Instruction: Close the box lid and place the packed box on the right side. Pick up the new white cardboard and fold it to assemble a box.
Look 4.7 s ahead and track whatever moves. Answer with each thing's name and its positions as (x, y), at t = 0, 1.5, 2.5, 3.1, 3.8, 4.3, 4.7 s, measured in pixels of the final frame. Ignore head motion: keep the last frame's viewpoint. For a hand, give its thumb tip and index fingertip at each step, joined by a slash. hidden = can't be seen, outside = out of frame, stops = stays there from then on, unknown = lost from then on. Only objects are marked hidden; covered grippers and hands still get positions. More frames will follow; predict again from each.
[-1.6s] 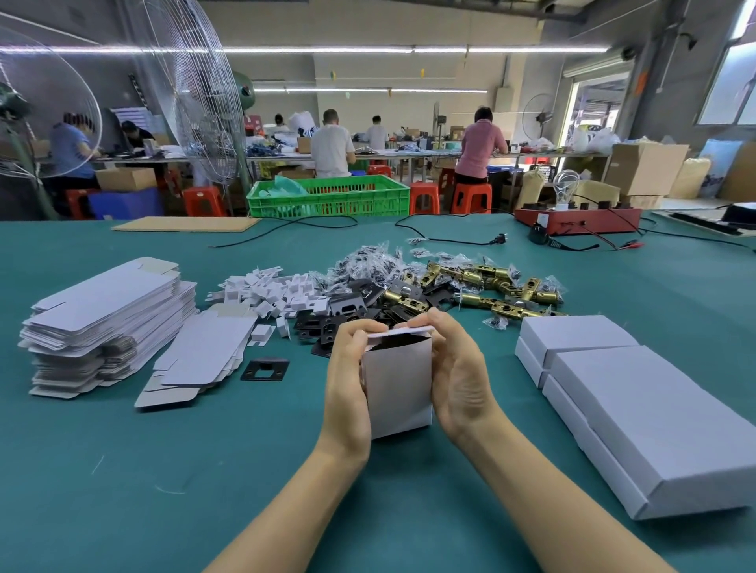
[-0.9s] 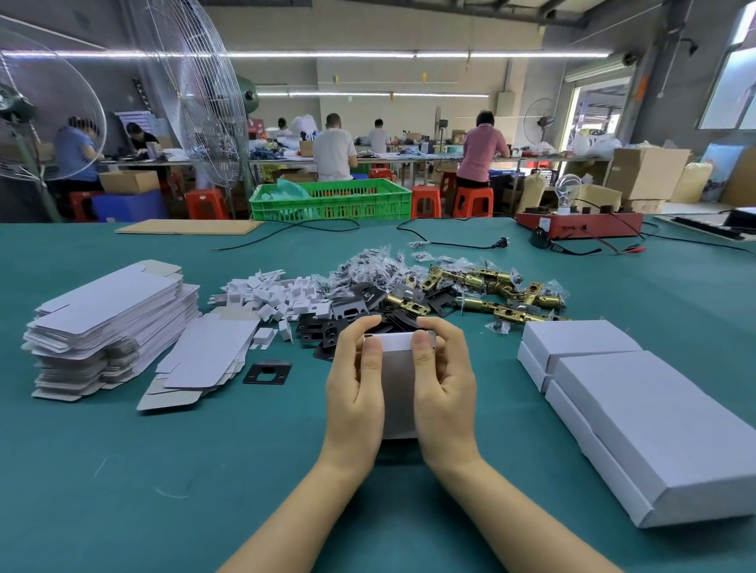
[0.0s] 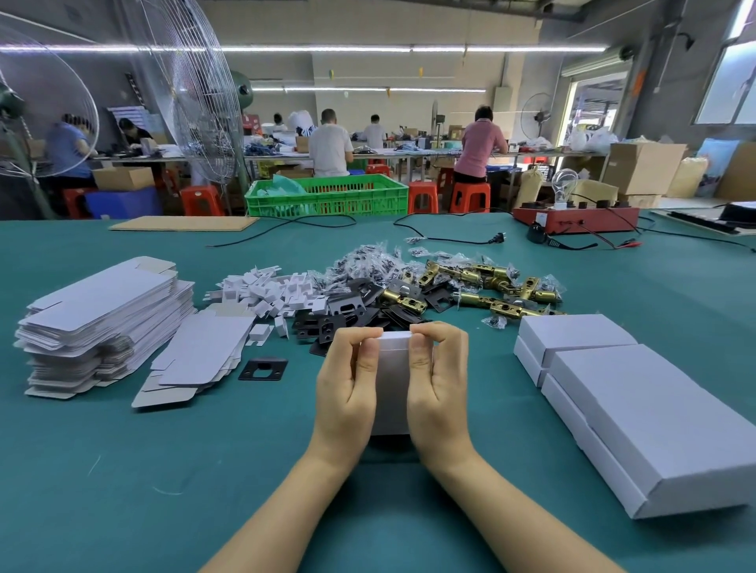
white packed cardboard box: (392, 383) (411, 378) (547, 283) (561, 319) (584, 319) stops
left hand: (373, 339)/(382, 334) (386, 362)/(382, 349) (350, 355)/(358, 356) (351, 356)/(360, 356) (352, 357)/(360, 357) (240, 340)/(248, 326) (225, 368)/(211, 370)
right hand: (415, 338)/(410, 329) (392, 357)/(427, 333) (521, 287)/(584, 265) (533, 318)/(586, 304) (407, 355)/(426, 367) (409, 372)/(414, 387) (408, 373)/(413, 389)

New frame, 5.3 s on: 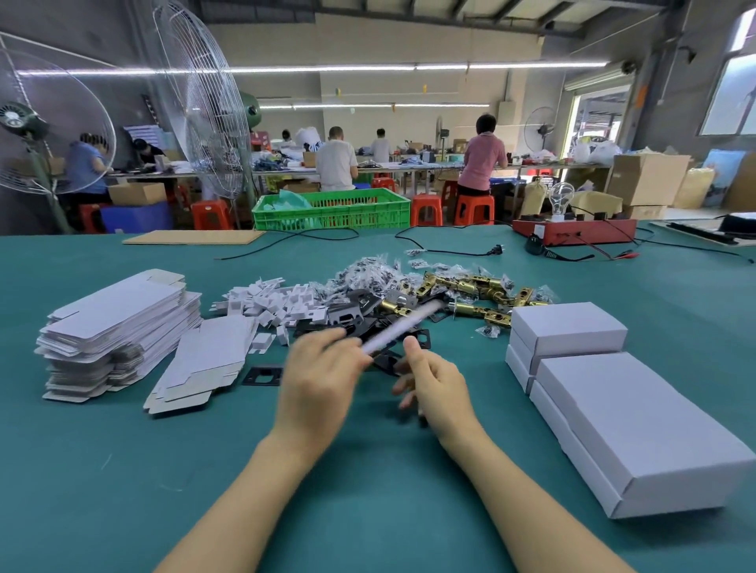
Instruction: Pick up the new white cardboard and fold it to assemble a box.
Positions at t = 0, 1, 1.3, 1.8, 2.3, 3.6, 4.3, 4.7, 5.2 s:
white folding cardboard box: (399, 328) (396, 311) (395, 334) (382, 342) (374, 329) (349, 317) (390, 332) (403, 335) (380, 340)
left hand: (360, 346)/(358, 356) (362, 354)/(362, 338) (354, 353)/(363, 344) (334, 347)/(347, 333) (396, 384)/(344, 311) (389, 359)/(341, 314) (387, 353)/(385, 329) (402, 354)/(401, 311) (354, 285)/(395, 289)
right hand: (405, 338)/(400, 379) (390, 342)/(409, 317) (404, 336)/(437, 309) (400, 338)/(416, 338) (386, 328)/(415, 335) (354, 329)/(366, 319) (416, 293)/(404, 312) (451, 287)/(411, 293) (427, 295)/(393, 288)

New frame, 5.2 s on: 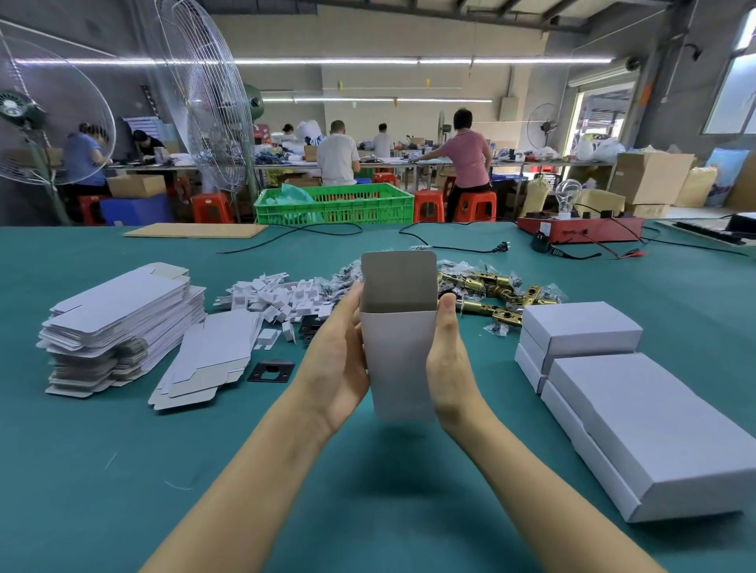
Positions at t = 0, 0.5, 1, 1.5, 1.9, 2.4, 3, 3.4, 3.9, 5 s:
white folding cardboard box: (399, 340) (390, 349) (395, 353) (400, 365) (402, 366) (397, 369) (396, 367) (396, 367) (393, 369) (397, 373)
left hand: (365, 282)/(407, 286) (366, 299)/(394, 288) (367, 303)/(386, 279) (371, 302)/(393, 298) (372, 300)/(385, 296) (380, 294)/(385, 290) (374, 292)/(379, 278) (373, 294)/(381, 285) (378, 297)/(381, 290) (371, 305)/(391, 305)
right hand: (443, 293)/(403, 285) (420, 291)/(385, 305) (422, 301)/(400, 277) (429, 301)/(414, 290) (428, 294)/(410, 299) (416, 293)/(407, 294) (415, 286)/(405, 281) (417, 284)/(405, 280) (411, 288)/(406, 290) (416, 292)/(408, 298)

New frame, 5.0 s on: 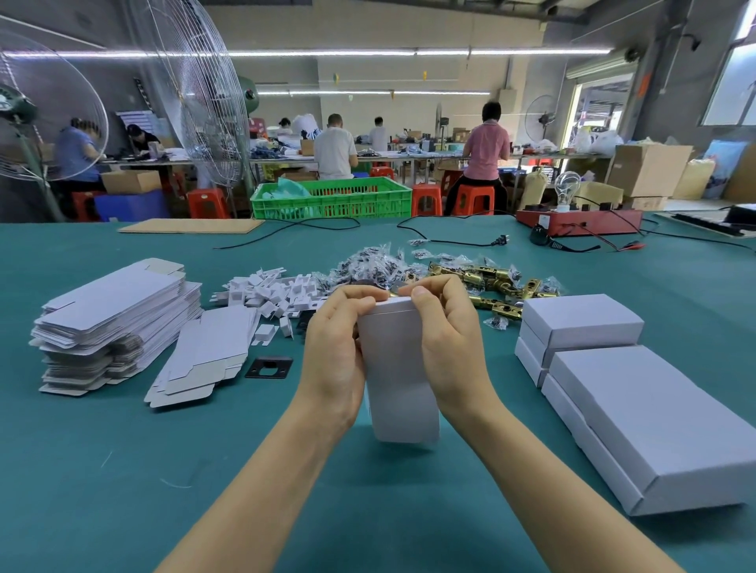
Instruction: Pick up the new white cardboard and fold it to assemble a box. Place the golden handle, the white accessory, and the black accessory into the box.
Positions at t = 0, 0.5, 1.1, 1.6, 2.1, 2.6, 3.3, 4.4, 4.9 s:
white folding cardboard box: (397, 369) (399, 372) (406, 365) (404, 309) (388, 342) (389, 350) (370, 351) (353, 340) (351, 340)
left hand: (369, 300)/(390, 300) (370, 307)/(397, 306) (377, 310)/(394, 288) (419, 316)/(414, 289) (408, 359)/(364, 301) (394, 367)/(379, 342) (393, 369)/(378, 342) (370, 350)/(358, 339) (368, 349)/(355, 335)
right hand: (415, 287)/(407, 293) (419, 300)/(404, 300) (430, 300)/(417, 291) (435, 274)/(414, 297) (412, 362)/(395, 347) (402, 359)/(401, 337) (402, 351)/(400, 344) (495, 313)/(494, 310) (485, 296)/(478, 274)

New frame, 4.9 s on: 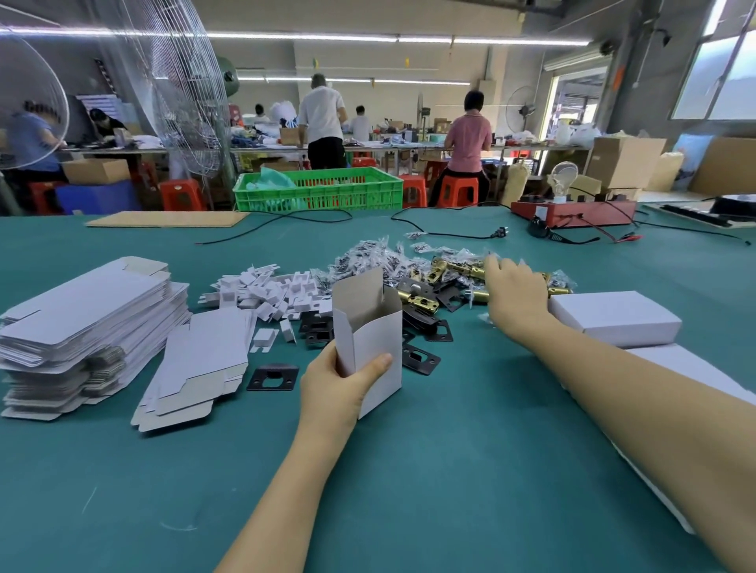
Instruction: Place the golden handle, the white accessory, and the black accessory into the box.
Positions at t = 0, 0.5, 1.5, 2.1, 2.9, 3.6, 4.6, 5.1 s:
white folding cardboard box: (370, 346) (387, 351) (406, 365) (409, 363) (383, 352) (348, 345) hidden hidden
golden latch handle: hidden (467, 279) (421, 310) hidden hidden hidden hidden hidden
left hand: (389, 355)/(374, 340) (406, 365)/(392, 343) (421, 373)/(401, 376) (420, 368)/(387, 386) (392, 356)/(365, 388) (358, 342)/(349, 358) unknown
right hand: (503, 292)/(494, 269) (474, 252)/(493, 243) (414, 293)/(430, 280) (421, 310)/(431, 304) (481, 263)/(479, 271) (413, 360)/(415, 360) (254, 318)/(253, 305) unknown

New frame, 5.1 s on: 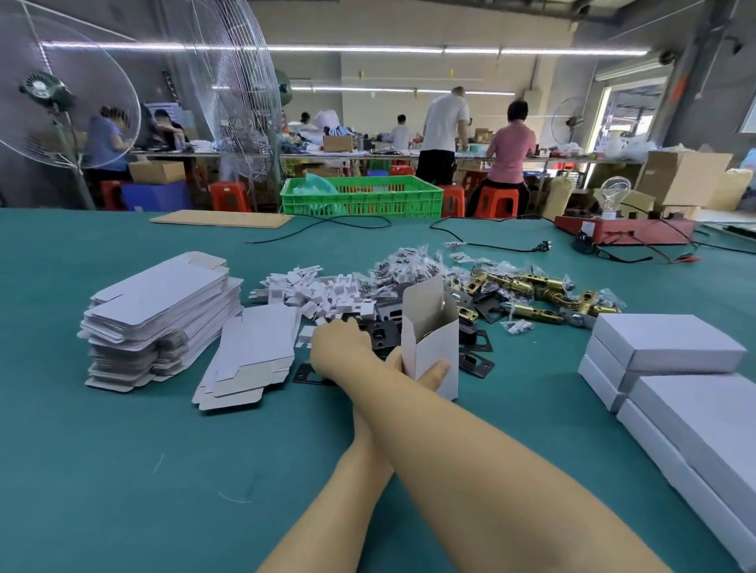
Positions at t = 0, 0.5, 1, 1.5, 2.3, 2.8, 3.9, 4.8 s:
white folding cardboard box: hidden (425, 381) (464, 353) (458, 361) (453, 368) (419, 349) (444, 355) (449, 364)
small white plastic accessory: hidden (366, 242) (517, 278) (493, 311) hidden hidden hidden hidden
black metal strike plate: (475, 364) (475, 364) (475, 364) (475, 364) (475, 364) (475, 364) (502, 345) (484, 303)

